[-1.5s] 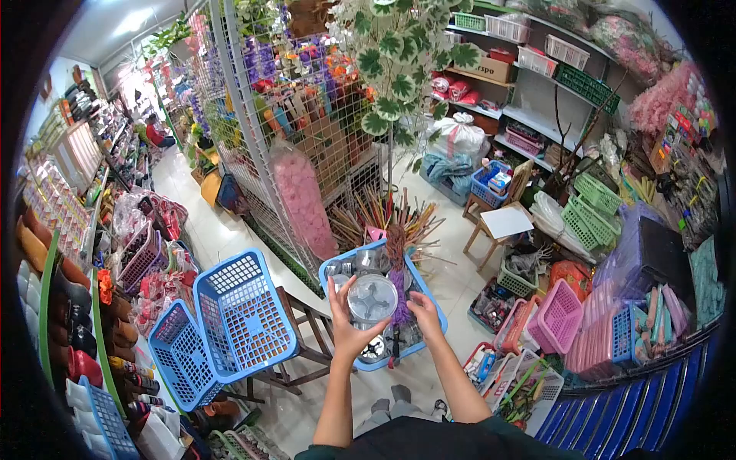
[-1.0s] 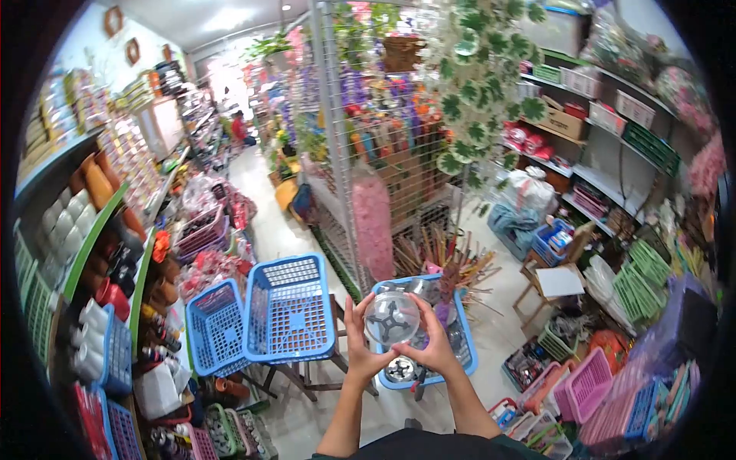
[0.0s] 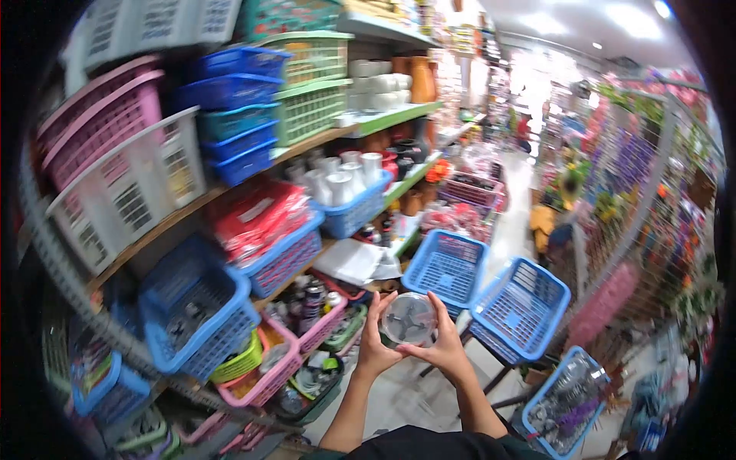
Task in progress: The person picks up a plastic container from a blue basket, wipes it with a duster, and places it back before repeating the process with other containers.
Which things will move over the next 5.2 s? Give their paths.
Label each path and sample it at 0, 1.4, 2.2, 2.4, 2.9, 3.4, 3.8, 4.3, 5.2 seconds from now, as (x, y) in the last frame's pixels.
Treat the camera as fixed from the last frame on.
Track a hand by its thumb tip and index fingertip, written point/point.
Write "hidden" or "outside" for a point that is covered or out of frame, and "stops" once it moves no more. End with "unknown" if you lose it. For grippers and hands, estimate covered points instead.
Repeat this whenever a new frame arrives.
clear round plastic container: (409, 320) (170, 327) (214, 368) (215, 369) (186, 336) (177, 338) (182, 339) (170, 345) (170, 345)
blue plastic basket: (195, 308) (195, 308) (214, 321) (214, 321) (215, 324) (217, 325) (218, 324) (217, 323) (208, 322)
left hand: (420, 343)/(375, 292) (217, 397)/(201, 387) (206, 385)/(181, 371) (209, 394)/(183, 372) (214, 400)/(186, 379) (214, 400)/(187, 380) (216, 399)/(187, 379) (214, 400)/(187, 378) (233, 388)/(224, 384)
right hand: (398, 348)/(430, 293) (179, 346)/(180, 296) (231, 387)/(225, 337) (234, 388)/(226, 339) (198, 354)/(194, 305) (190, 353)/(182, 315) (192, 356)/(187, 317) (219, 399)/(207, 380) (255, 376)/(259, 356)

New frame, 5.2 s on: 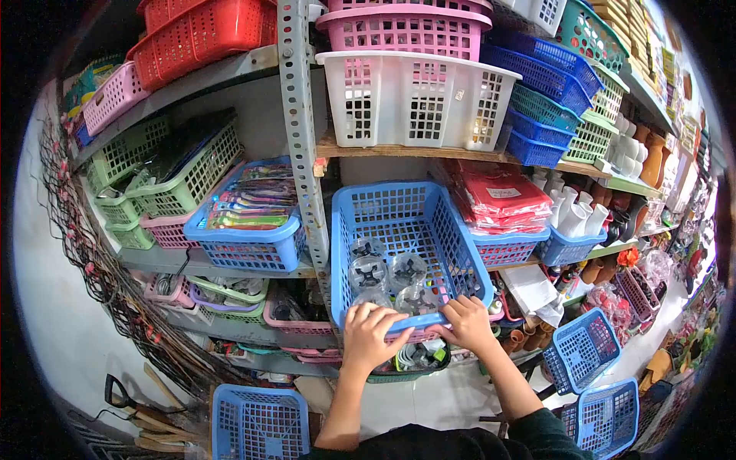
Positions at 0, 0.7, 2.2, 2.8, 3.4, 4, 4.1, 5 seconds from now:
blue plastic basket: (407, 255) (401, 232) hidden hidden hidden hidden hidden hidden
left hand: (408, 327)/(403, 318) (394, 278)/(395, 265) outside unknown
right hand: (429, 329)/(448, 316) (415, 278)/(428, 260) outside unknown

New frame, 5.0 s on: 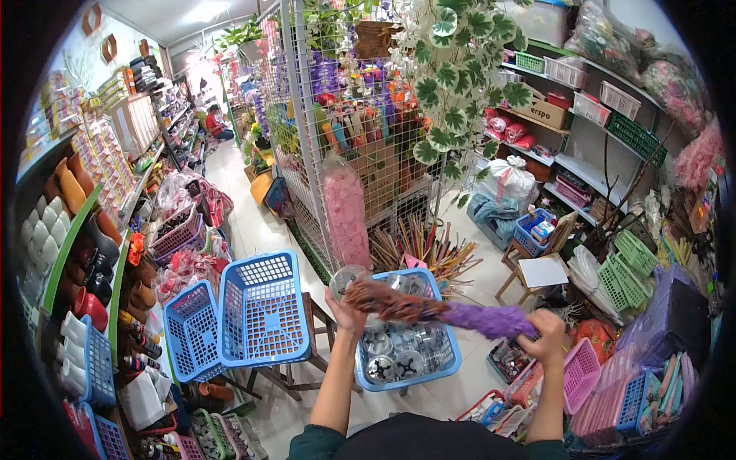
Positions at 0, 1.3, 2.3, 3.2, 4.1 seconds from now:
clear round plastic container: (350, 285) (357, 292) (367, 299) (367, 310) (348, 302)
purple and brown duster: (437, 312) (438, 302) (452, 298) (441, 292) (439, 287)
left hand: (324, 287)/(364, 274) (326, 290)/(363, 273) (333, 293)/(364, 276) (365, 308)/(359, 285) (310, 298)/(361, 277)

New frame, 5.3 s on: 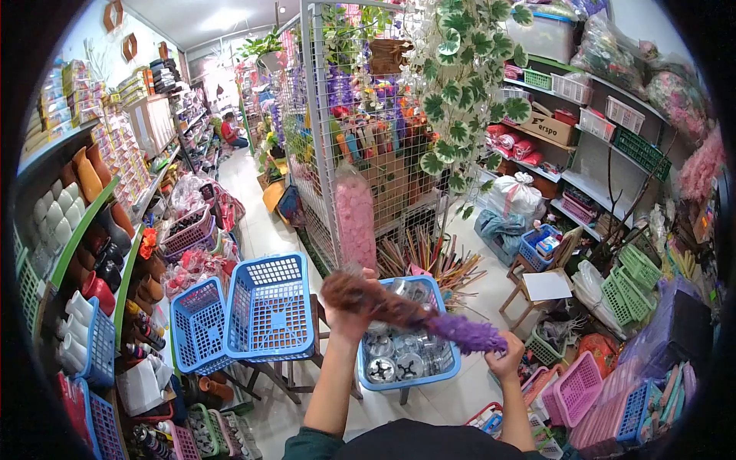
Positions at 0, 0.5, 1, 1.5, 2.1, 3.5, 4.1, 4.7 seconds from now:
clear round plastic container: (348, 294) (352, 288) hidden hidden (388, 304) (392, 302) (382, 302) (402, 330)
purple and brown duster: (416, 316) (435, 296) (428, 308) (437, 310) (452, 289) (448, 306) (450, 321) (431, 312)
left hand: (327, 282)/(357, 268) (334, 287)/(367, 266) (345, 283)/(382, 270) (363, 285)/(393, 278) (401, 312)/(378, 279) (408, 317)/(362, 269) (401, 321)/(363, 279) (412, 348)/(379, 305)
right hand: (489, 347)/(496, 335) (502, 343)/(511, 334) (508, 345)/(517, 336) (518, 344)/(528, 331) (521, 341)/(527, 330) (522, 343)/(525, 333) (513, 351)/(516, 343) (428, 353)/(434, 349)

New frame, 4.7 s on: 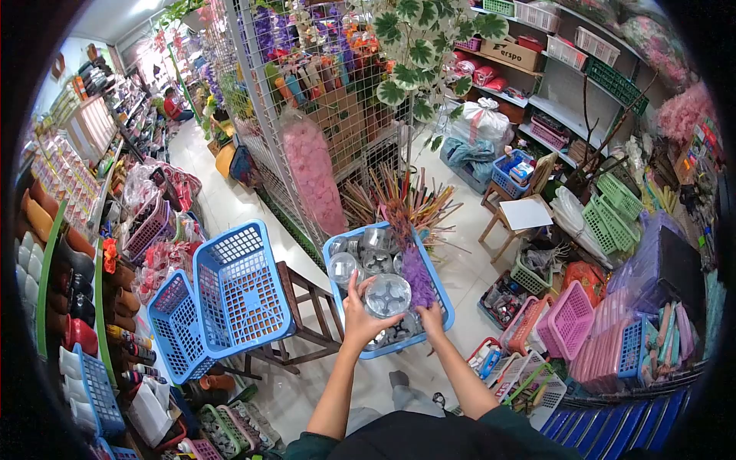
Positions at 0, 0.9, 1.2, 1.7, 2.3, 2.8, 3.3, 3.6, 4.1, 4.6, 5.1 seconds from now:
clear round plastic container: (386, 296) (362, 303) (290, 331) (149, 453) hidden hidden hidden hidden hidden hidden hidden
left hand: (401, 314)/(354, 270) (386, 316)/(320, 270) (337, 328)/(253, 297) (209, 412)/(143, 412) unknown
right hand: (417, 306)/(422, 299) (384, 299)/(390, 262) (311, 342)/(318, 273) (198, 440)/(169, 375) unknown

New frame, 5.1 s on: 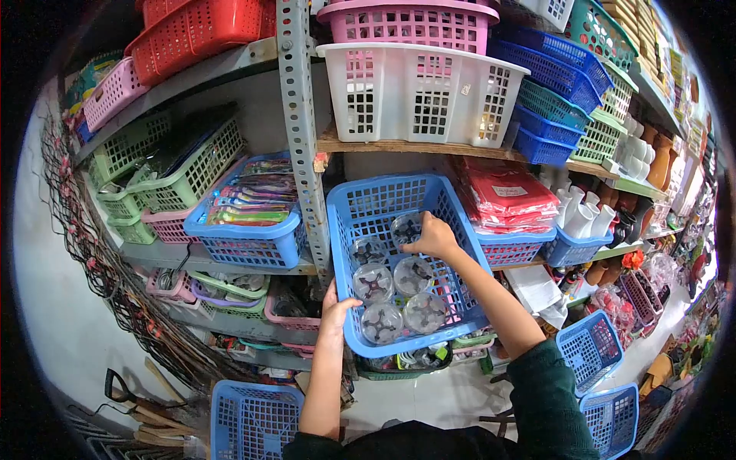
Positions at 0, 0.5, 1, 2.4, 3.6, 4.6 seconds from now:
blue plastic basket: (407, 261) (408, 261) (411, 262) (404, 234) (450, 240) hidden
left hand: (358, 302)/(349, 271) (358, 303)/(348, 271) (356, 299)/(348, 268) (405, 285)/(397, 278) (556, 364)/(563, 360) unknown
right hand: (403, 251)/(426, 218) (401, 262)/(413, 229) (387, 270)/(401, 259) (403, 291)/(422, 280) (555, 376)/(567, 365) unknown

